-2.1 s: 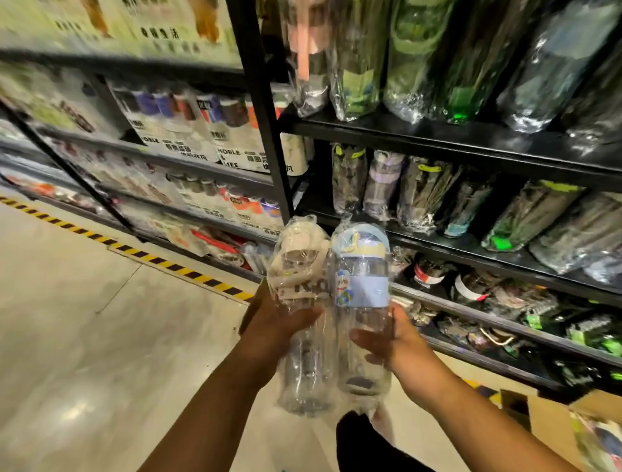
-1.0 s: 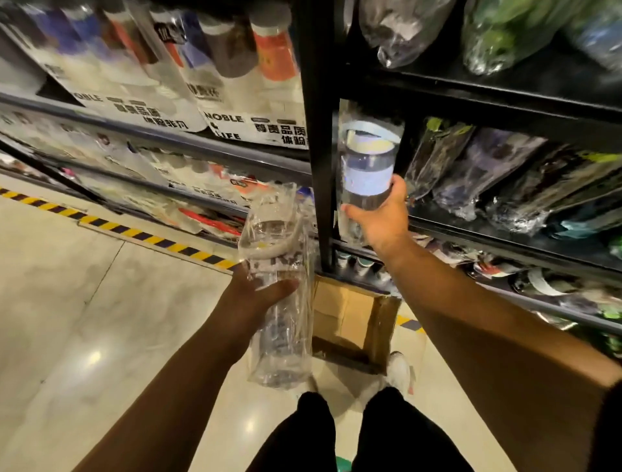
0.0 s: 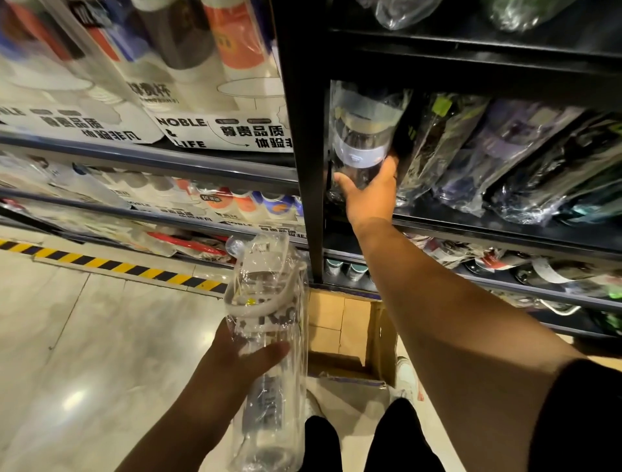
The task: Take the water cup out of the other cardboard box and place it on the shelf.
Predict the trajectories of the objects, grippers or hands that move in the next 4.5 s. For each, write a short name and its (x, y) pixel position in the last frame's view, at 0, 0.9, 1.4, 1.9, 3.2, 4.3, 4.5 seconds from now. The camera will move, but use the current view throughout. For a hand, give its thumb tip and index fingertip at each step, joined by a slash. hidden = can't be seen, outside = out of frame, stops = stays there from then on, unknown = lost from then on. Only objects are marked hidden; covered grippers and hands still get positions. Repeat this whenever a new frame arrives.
clear bottle with pale blue lid and band: (362, 146) (369, 130) hidden hidden hidden hidden hidden
clear bottle with cream lid and loop handle: (266, 352) (319, 462) hidden hidden hidden hidden hidden
left hand: (286, 346)/(268, 309) (375, 360)/(343, 269) unknown
right hand: (335, 175)/(376, 158) (394, 383)/(391, 317) unknown

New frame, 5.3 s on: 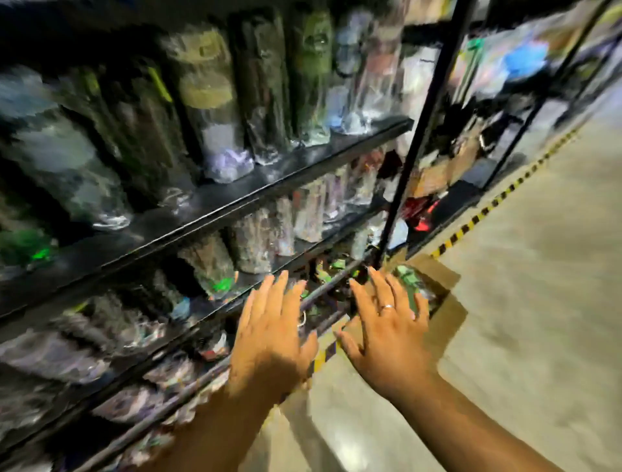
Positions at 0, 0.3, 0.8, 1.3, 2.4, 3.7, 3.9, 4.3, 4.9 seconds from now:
clear bottle with green lid and lettered green band: (410, 283) (410, 283) (410, 283) (410, 283) (381, 328) (443, 165) (452, 82) outside outside
clear bottle with beige lid and band: hidden (410, 302) (410, 302) (410, 302) (407, 304) (547, 110) (601, 5) outside outside
left hand: (314, 334)/(298, 289) (419, 316)/(401, 287) (425, 266)/(420, 249) (411, 295)/(404, 288) (398, 312)/(383, 307) (545, 108)/(494, 108) (597, 26)/(541, 21) outside outside
right hand: (337, 333)/(355, 294) (453, 317)/(467, 295) (458, 270)/(470, 257) (420, 290)/(432, 280) (402, 313)/(412, 312) (547, 117)/(522, 105) (614, 22)/(568, 13) outside outside

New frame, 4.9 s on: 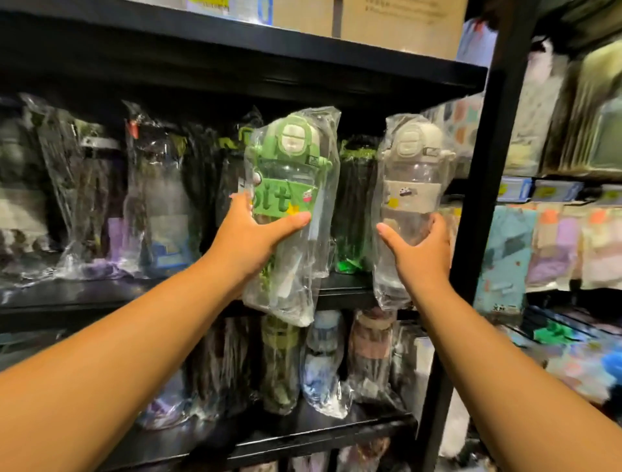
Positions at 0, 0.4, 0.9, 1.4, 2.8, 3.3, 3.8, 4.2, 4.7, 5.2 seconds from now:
clear bottle with green lid and lettered green band: (289, 216) (311, 221) (319, 222) (322, 220) (364, 221) (359, 218) (358, 216) (356, 214) (351, 212) (345, 209)
clear bottle with beige lid and band: (410, 208) (408, 212) (403, 209) (396, 207) (401, 202) stops
left hand: (307, 216)/(282, 195) (329, 225)/(300, 203) (342, 228)/(304, 204) (344, 229)/(305, 205) (346, 206)/(328, 208) (322, 244)/(269, 213) (317, 244)/(269, 211) (313, 245)/(267, 212) stops
right hand: (380, 223)/(425, 208) (380, 226)/(430, 214) (379, 232)/(421, 211) (375, 226)/(412, 209) (344, 259)/(374, 218) (340, 255)/(379, 216) (336, 253)/(377, 215) (334, 261)/(366, 231) (336, 259)/(347, 246) (331, 252)/(340, 237)

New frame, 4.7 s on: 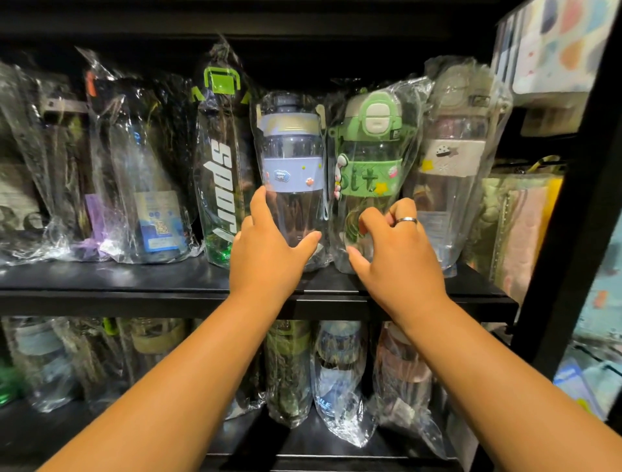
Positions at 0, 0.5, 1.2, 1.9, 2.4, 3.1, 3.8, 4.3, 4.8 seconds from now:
left hand: (318, 229)/(261, 184) (317, 230)/(262, 185) (313, 264)/(279, 220) outside outside outside outside outside outside
right hand: (352, 248)/(368, 230) (349, 238)/(362, 218) (355, 290)/(378, 262) outside outside outside outside outside outside

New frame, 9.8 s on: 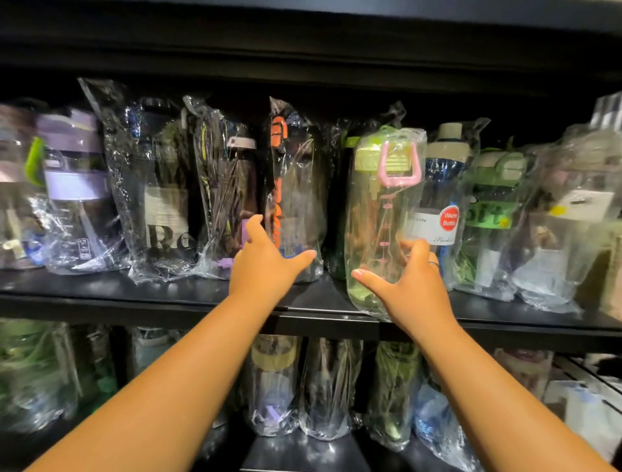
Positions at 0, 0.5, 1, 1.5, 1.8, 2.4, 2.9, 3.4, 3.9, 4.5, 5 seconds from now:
pale green bottle with pink handle: (382, 222) (362, 216) (357, 212) (355, 211) (355, 237) hidden hidden hidden hidden hidden hidden
left hand: (314, 253)/(257, 218) (307, 257)/(261, 221) (306, 257)/(262, 221) (302, 256)/(257, 217) (344, 383)/(328, 325) outside outside outside outside outside outside
right hand: (354, 272)/(399, 243) (338, 259)/(388, 241) (332, 252)/(379, 242) (343, 269)/(377, 255) (377, 391)/(406, 338) outside outside outside outside outside outside

